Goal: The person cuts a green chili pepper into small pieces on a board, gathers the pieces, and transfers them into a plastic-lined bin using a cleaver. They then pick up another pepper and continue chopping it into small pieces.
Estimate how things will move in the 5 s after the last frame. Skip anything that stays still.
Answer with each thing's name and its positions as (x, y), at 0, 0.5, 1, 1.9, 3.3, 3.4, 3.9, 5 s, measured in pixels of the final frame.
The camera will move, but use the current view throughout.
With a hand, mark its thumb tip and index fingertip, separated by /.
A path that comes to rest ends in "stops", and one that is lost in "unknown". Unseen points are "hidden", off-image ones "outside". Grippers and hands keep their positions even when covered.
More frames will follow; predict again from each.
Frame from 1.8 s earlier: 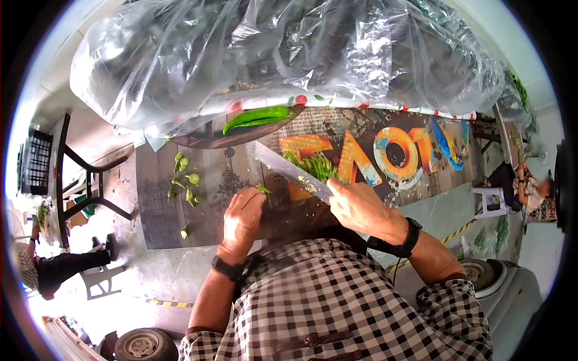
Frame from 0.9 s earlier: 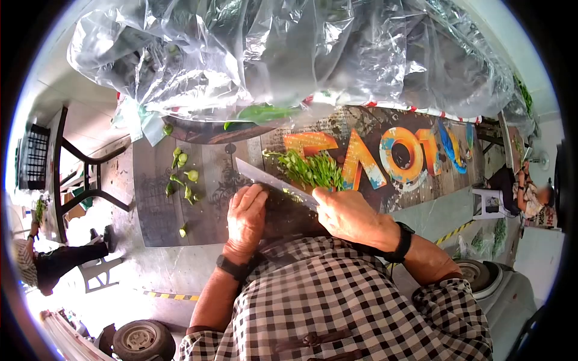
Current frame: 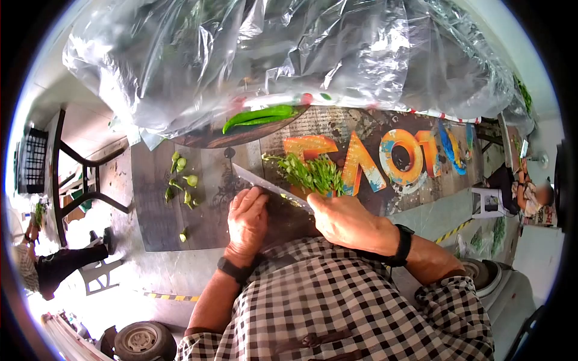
steel cleaver with red-brown handle: (275, 190) (300, 182) (375, 164) (380, 165) (381, 181) (382, 181) (376, 191) (370, 190)
left hand: (259, 206)/(266, 196) (264, 203)/(270, 195) (296, 189)/(308, 160) (304, 162)/(304, 158) (300, 179)/(303, 174) (294, 178)/(296, 172) (304, 190)/(310, 182) (308, 202)/(318, 185)
right hand: (318, 219)/(320, 212) (332, 214)/(335, 207) (394, 199)/(394, 194) (402, 200)/(400, 198) (399, 212)/(393, 207) (399, 213)/(393, 207) (398, 223)/(391, 215) (392, 223)/(388, 216)

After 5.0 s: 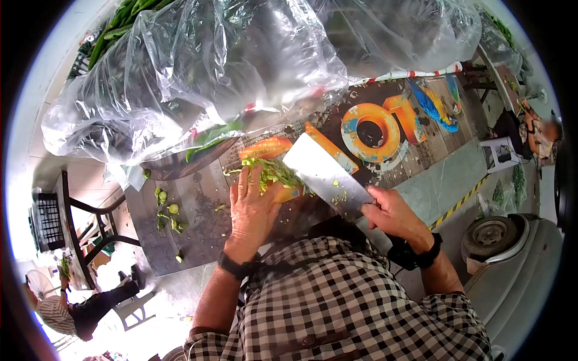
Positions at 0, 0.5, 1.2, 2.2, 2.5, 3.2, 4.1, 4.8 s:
steel cleaver with red-brown handle: (331, 180) (357, 165) (324, 173) (299, 175) (312, 173) (347, 166) outside outside
pile of sliced green pepper: (275, 174) (275, 174) (283, 174) (291, 169) (306, 167) (337, 153) hidden hidden
left hand: (273, 206)/(277, 188) (252, 199)/(233, 167) (253, 171)/(259, 154) (292, 182)/(277, 151) (289, 172)/(294, 147) (283, 156)/(292, 145) (252, 201)/(258, 191) (242, 181)/(246, 175)
right hand: (364, 209)/(360, 202) (380, 194)/(371, 188) (345, 200)/(339, 196) (315, 203)/(312, 199) (332, 202)/(325, 196) (370, 198)/(356, 188) unknown

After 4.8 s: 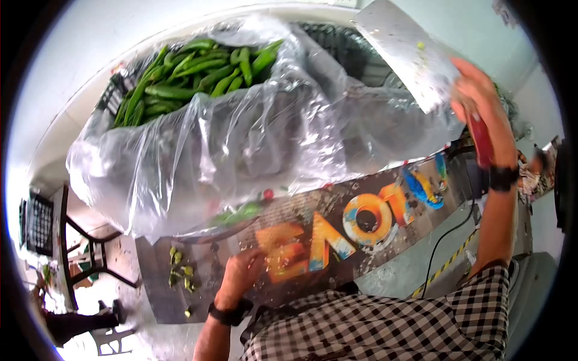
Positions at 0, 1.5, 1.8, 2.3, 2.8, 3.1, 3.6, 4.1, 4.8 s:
steel cleaver with red-brown handle: (411, 59) (330, 256) (321, 259) (290, 264) (283, 271) (284, 271) (275, 266) (282, 262) (260, 280)
thick long green chili pepper: (237, 215) (238, 219) (238, 258) (257, 275) (259, 275) (259, 275) (261, 274) (232, 291) (264, 306)
left hand: (261, 258)/(263, 253) (236, 227)/(234, 212) (234, 264)/(241, 247) (262, 281)/(255, 271) (261, 280)/(255, 273) (261, 280)/(256, 273) (261, 281)/(259, 273) (237, 290)/(231, 277) (269, 309)/(267, 297)
right hand: (465, 85)/(449, 69) (363, 272)/(350, 260) (353, 279)/(341, 265) (326, 286)/(316, 270) (317, 292)/(306, 274) (317, 291)/(307, 272) (314, 288)/(299, 274) (317, 284)/(305, 272) (285, 303)/(277, 287)

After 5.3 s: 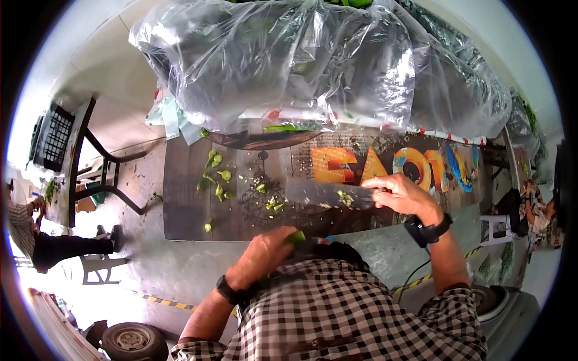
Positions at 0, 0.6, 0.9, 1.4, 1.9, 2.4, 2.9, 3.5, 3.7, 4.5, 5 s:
steel cleaver with red-brown handle: (332, 195) (219, 169) (295, 163) (300, 189) (231, 166) (344, 168) (349, 174) (350, 173) (351, 175) (347, 180) (335, 185)
thick long green chili pepper: (291, 241) (266, 248) (263, 240) (206, 214) (208, 188) (283, 194) (294, 189) (296, 188) (297, 200) (308, 200) (295, 198)
cluster of pepper stem scraps: (215, 176) (213, 155) (207, 168) stops
left hand: (290, 247)/(295, 231) (267, 253)/(268, 236) (263, 247)/(263, 230) (211, 219)/(209, 204) (208, 191)/(208, 178) (297, 200)/(308, 191) (302, 196)/(308, 181) (298, 187)/(299, 173) (294, 186)/(291, 169) (299, 182)/(290, 170) (288, 190)/(280, 179)
right hand: (375, 196)/(361, 188) (260, 154)/(242, 150) (338, 169)/(326, 161) (334, 205)/(326, 196) (266, 191)/(254, 172) (377, 191)/(372, 176) (375, 201)/(376, 192) (377, 199)/(376, 190) (377, 200)/(373, 188) (373, 205)/(366, 194) (364, 210)/(354, 191)

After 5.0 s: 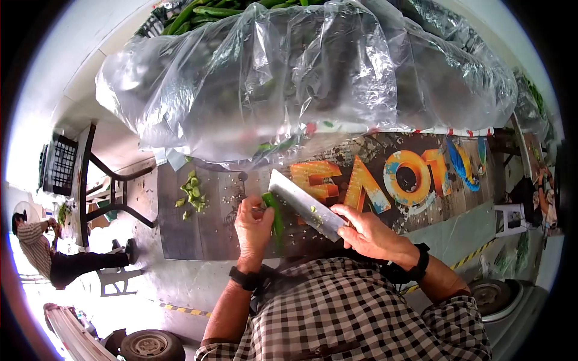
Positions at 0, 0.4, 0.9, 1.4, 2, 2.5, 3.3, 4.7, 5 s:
steel cleaver with red-brown handle: (309, 207) (291, 207) (301, 200) (283, 197) (266, 200) (261, 198) (255, 197) (257, 212) (251, 205)
left hand: (269, 210)/(260, 200) (263, 219)/(252, 209) (261, 210)/(257, 205) (258, 219)/(262, 209) stops
right hand: (341, 232)/(331, 211) (327, 228)/(314, 205) (337, 223)/(319, 194) (324, 219)/(303, 206) (305, 217)/(280, 192) (298, 211)/(277, 186) (287, 202)/(267, 182) (285, 222)/(261, 198) (279, 219)/(259, 193)

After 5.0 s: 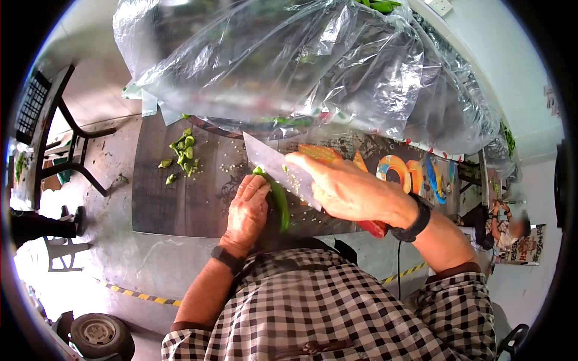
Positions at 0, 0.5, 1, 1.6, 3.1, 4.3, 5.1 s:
steel cleaver with red-brown handle: (285, 172) (300, 185) (306, 188) (309, 189) (327, 227) (326, 230) (370, 219)
left hand: (261, 198)/(268, 186) (262, 197)/(268, 185) (277, 219)/(278, 202) (286, 210)/(286, 210) (283, 207)/(282, 207) (269, 180)/(279, 174) (271, 188)/(287, 177)
right hand: (317, 190)/(297, 161) (330, 204)/(312, 172) (336, 209)/(321, 179) (337, 206)/(319, 180) (351, 257)/(345, 220) (350, 260)/(344, 231) (386, 254)/(385, 226)

